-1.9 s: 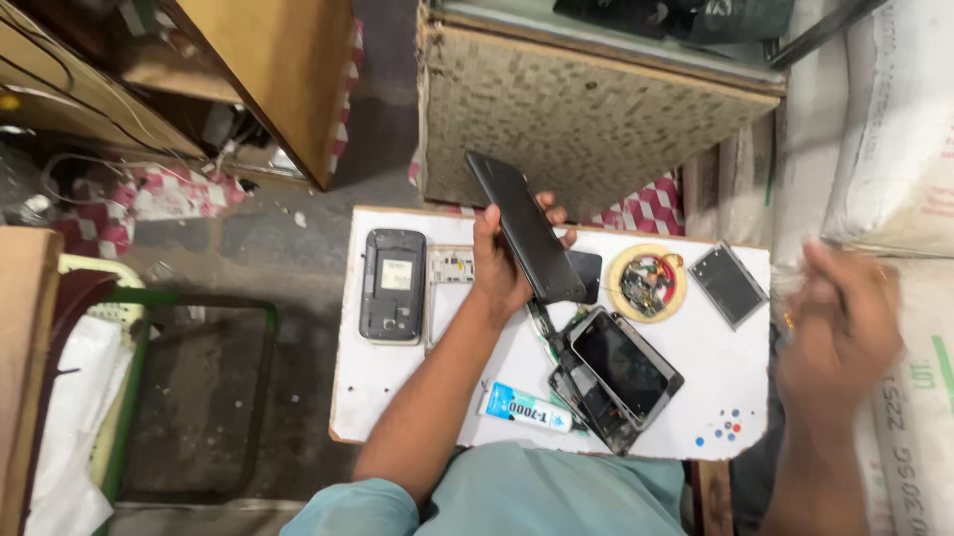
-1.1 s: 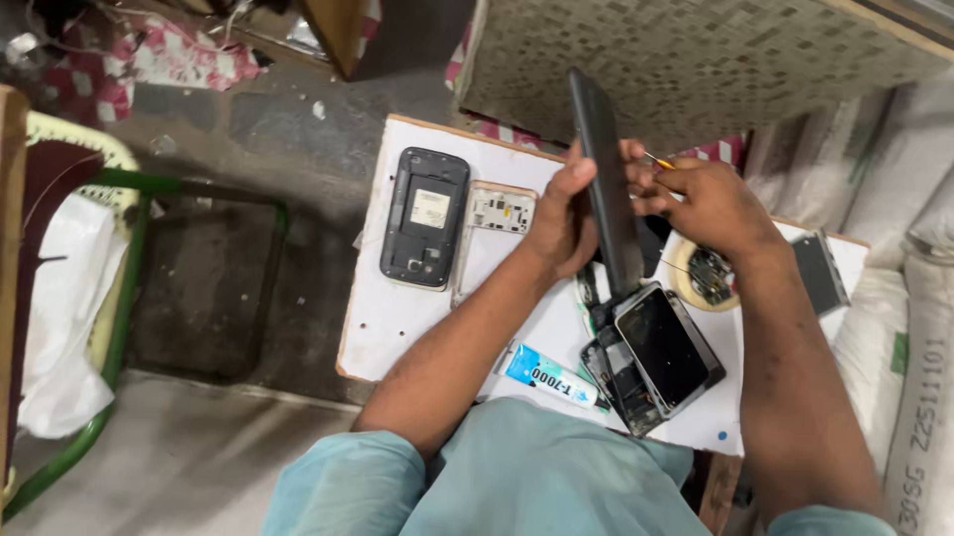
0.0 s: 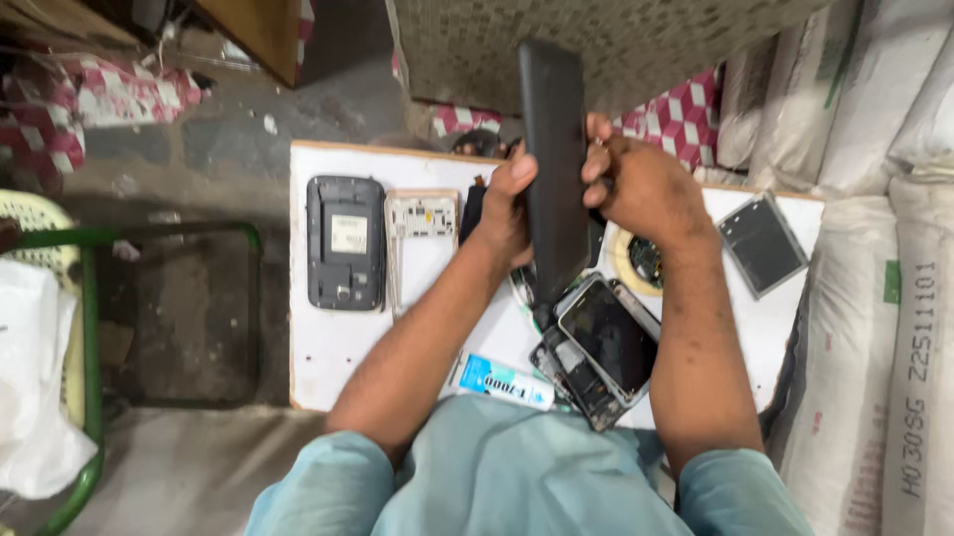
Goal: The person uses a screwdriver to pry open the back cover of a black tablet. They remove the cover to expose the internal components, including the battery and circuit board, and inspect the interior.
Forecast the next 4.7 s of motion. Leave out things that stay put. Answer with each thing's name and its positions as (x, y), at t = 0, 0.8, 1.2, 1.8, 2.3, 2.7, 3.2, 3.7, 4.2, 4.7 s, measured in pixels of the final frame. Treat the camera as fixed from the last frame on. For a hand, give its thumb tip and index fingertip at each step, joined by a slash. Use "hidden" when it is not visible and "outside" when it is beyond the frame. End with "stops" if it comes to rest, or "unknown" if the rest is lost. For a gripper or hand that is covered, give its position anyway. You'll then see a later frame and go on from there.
black tablet: (556, 167) (555, 165) (593, 178) (587, 184) (592, 183) (590, 182) (594, 182) (601, 187) (606, 192) (614, 199)
orange-handled screwdriver: (668, 181) (872, 273) (663, 427) (649, 413) (658, 355) (659, 355) (661, 352) (643, 348) (654, 350) (659, 352)
left hand: (527, 163)/(587, 121) (545, 164)/(555, 96) (593, 194)/(561, 91) (598, 207)/(555, 96) (610, 207)/(556, 91) (614, 206)/(557, 92) (625, 215)/(560, 92) (634, 229)/(561, 94) (645, 254)/(560, 96) (646, 267)/(566, 96)
right hand: (592, 187)/(597, 162) (783, 268)/(806, 237) (655, 389)/(642, 356) (629, 356)/(637, 346) (642, 311)/(644, 274) (621, 320)/(633, 283) (622, 317)/(637, 277) (631, 321)/(647, 265) (629, 320)/(650, 273) (627, 313)/(649, 277)

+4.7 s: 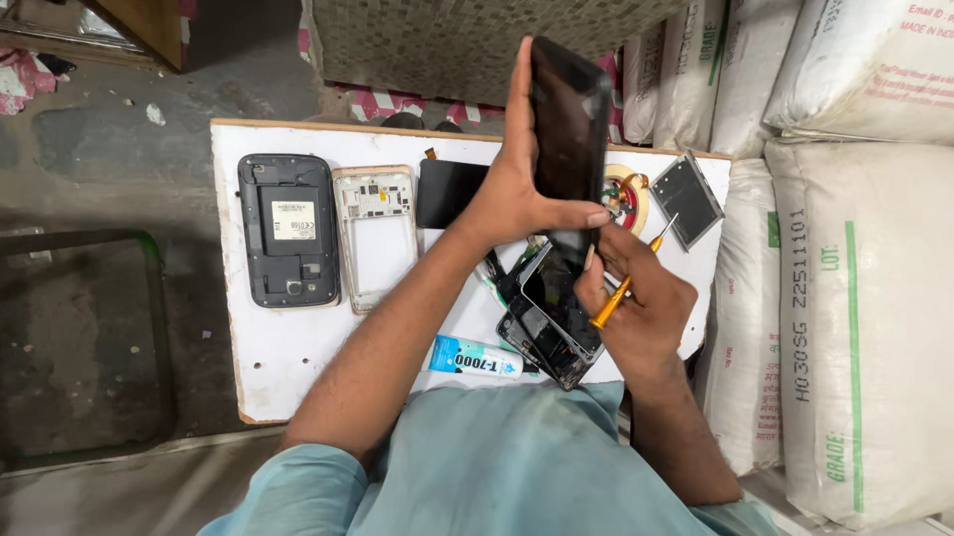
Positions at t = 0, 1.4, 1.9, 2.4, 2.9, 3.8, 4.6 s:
black tablet: (569, 149) (571, 148) (568, 143) (579, 148) (586, 149) (591, 148) (599, 150)
orange-handled screwdriver: (622, 289) (632, 289) (641, 297) (669, 228) (661, 233) (666, 236) (681, 240)
left hand: (602, 212)/(516, 49) (607, 215)/(518, 54) (609, 199)/(511, 48) (618, 209)/(519, 47) (625, 213)/(522, 50) (629, 220)/(523, 50) (638, 234)/(528, 47)
right hand: (588, 258)/(606, 220) (597, 250)/(615, 208) (614, 244)/(626, 196) (618, 196)/(637, 151) (622, 197)/(643, 149) (627, 197)/(655, 146) (633, 193)/(653, 146)

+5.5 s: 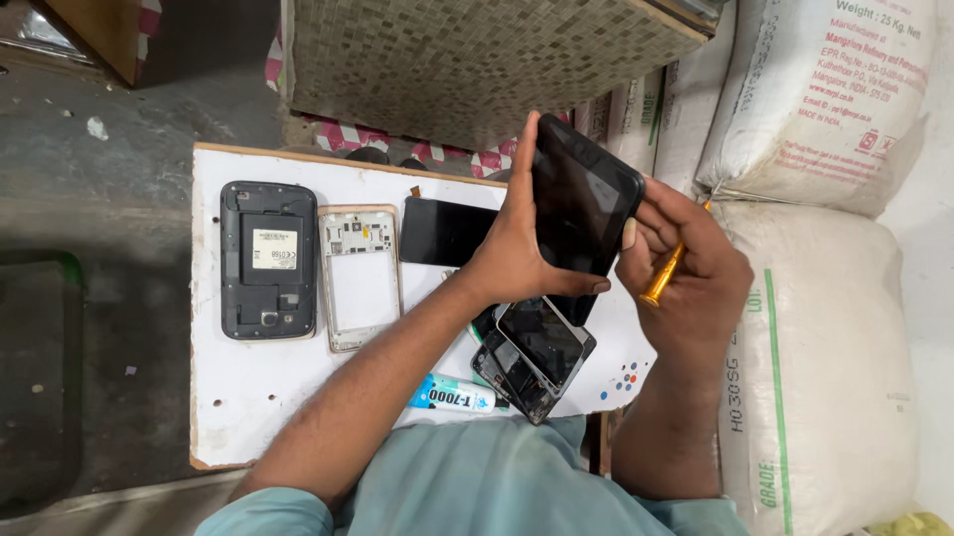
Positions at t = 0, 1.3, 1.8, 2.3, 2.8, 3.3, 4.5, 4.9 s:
black tablet: (581, 208) (594, 219) (594, 220) (597, 226) (597, 228) (541, 202) (531, 218) (544, 229)
orange-handled screwdriver: (671, 265) (686, 275) (688, 281) (703, 290) (687, 293) (757, 341) (618, 237) (593, 164)
left hand: (606, 290)/(525, 115) (609, 301)/(535, 122) (609, 304)/(534, 123) (611, 308)/(538, 132) (611, 307)/(537, 132) (572, 253)/(489, 114) (499, 221)/(564, 198) (550, 248)/(557, 156)
right hand: (624, 226)/(645, 180) (648, 227)/(664, 189) (650, 232)/(664, 200) (655, 241)/(669, 208) (653, 240)/(665, 209) (759, 300)/(736, 265) (608, 219)/(594, 183) (583, 149)/(556, 127)

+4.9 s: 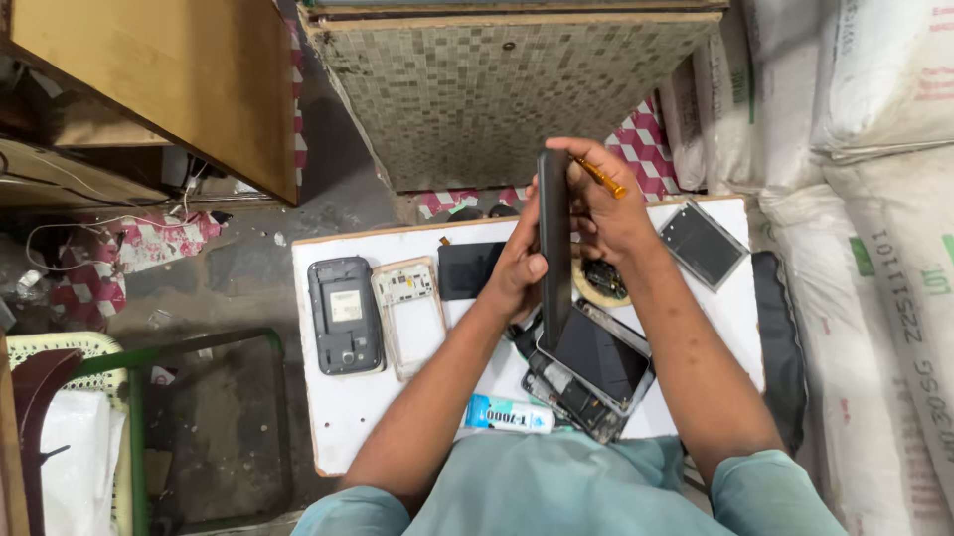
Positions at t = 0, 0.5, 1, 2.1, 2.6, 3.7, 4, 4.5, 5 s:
black tablet: (555, 246) (559, 240) (560, 230) (637, 255) (653, 251) (676, 245) (606, 243) (564, 235) (572, 248)
orange-handled screwdriver: (595, 174) (628, 174) (623, 168) (605, 167) (604, 173) (609, 175) (579, 174) (614, 179) (617, 184)
left hand: (540, 263)/(559, 176) (514, 228)/(566, 220) (514, 215)/(529, 236) (631, 317)/(629, 291) (385, 406)/(386, 400) (599, 328)/(602, 312) (538, 324)/(534, 302) (536, 327)/(520, 299) (567, 366)/(542, 312)
right hand: (575, 164)/(554, 151) (594, 167)/(595, 152) (596, 157)/(589, 146) (623, 146)/(603, 159) (619, 156)/(608, 176) (642, 155)/(612, 167) (630, 133)/(582, 168) (627, 146)/(588, 169) (597, 164)/(574, 167)

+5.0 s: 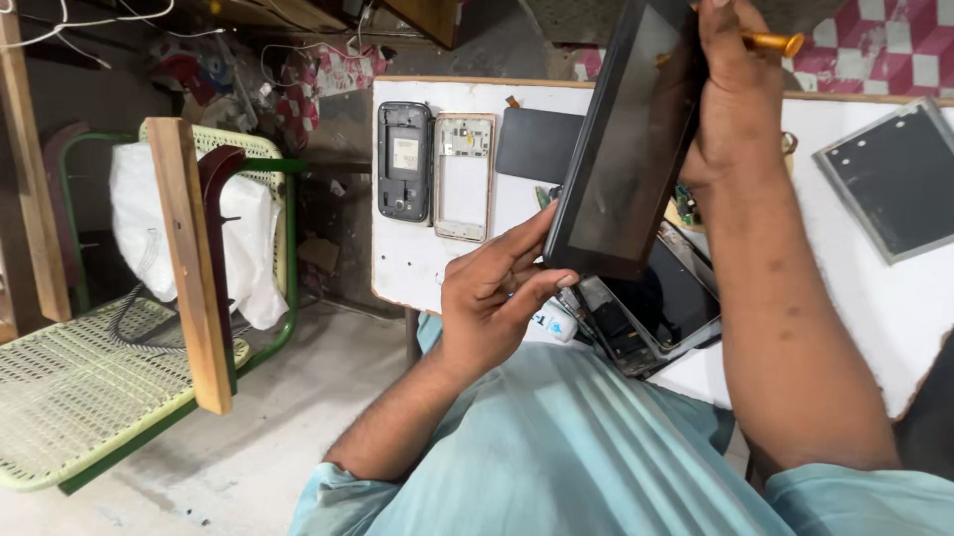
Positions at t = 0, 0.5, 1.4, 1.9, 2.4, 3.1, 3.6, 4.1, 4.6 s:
black tablet: (629, 131) (605, 143) (572, 148) (613, 166) (590, 155) (638, 153) (633, 164) (689, 183) (653, 276)
orange-handled screwdriver: (753, 40) (746, 45) (734, 55) (741, 51) (675, 76) (681, 75) (690, 76) (621, 101) (593, 157)
left hand: (564, 275)/(549, 204) (549, 265)/(515, 181) (552, 276)/(508, 187) (551, 286)/(510, 170) (532, 292)/(529, 152) (536, 291)/(583, 163) (538, 288)/(576, 169) (697, 285)/(690, 184) (644, 341)/(666, 204)
right hand: (721, 1)/(693, 6) (674, 20)/(659, 24) (662, 36)/(656, 25) (676, 15)/(650, 53) (659, 14)/(616, 66) (693, 11)/(628, 74) (709, 17)/(641, 68) (654, 52)/(581, 102) (575, 132)/(524, 177)

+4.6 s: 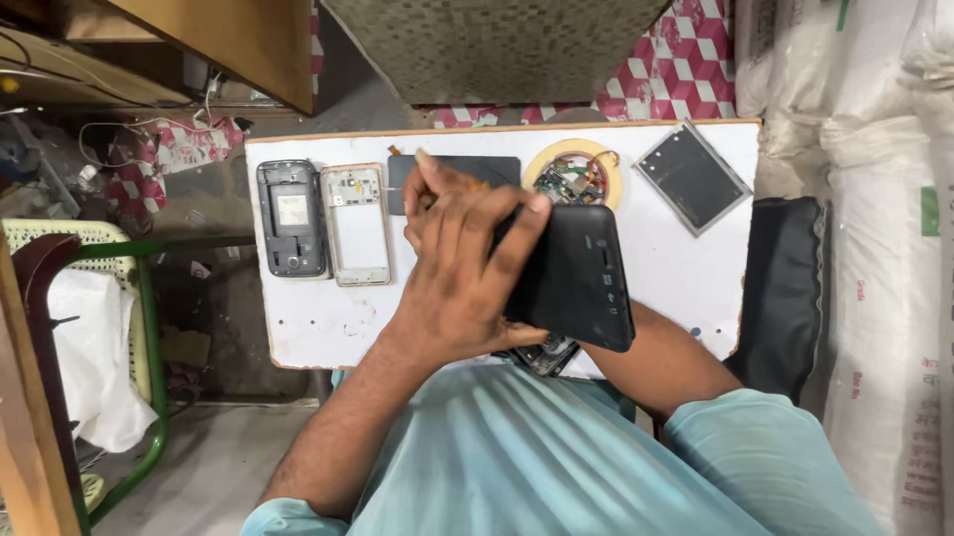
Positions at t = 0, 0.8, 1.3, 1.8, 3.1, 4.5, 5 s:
black tablet: (544, 271) (478, 305) (463, 301) (472, 326) (418, 280) (402, 290) (399, 277)
orange-handled screwdriver: (474, 185) (571, 125) (486, 168) (449, 201) (474, 191) (431, 209) (432, 215)
left hand: (550, 329)/(544, 203) (493, 364)/(498, 252) (463, 365)/(480, 244) (470, 339)/(514, 305) (454, 361)/(350, 255) (432, 356)/(377, 260) (432, 345)/(375, 255)
right hand: (455, 165)/(417, 210) (522, 107)/(496, 129) (443, 173)/(420, 184) (419, 194)/(384, 241) (459, 193)/(389, 180) (407, 250)/(373, 203) (408, 256)/(375, 212)

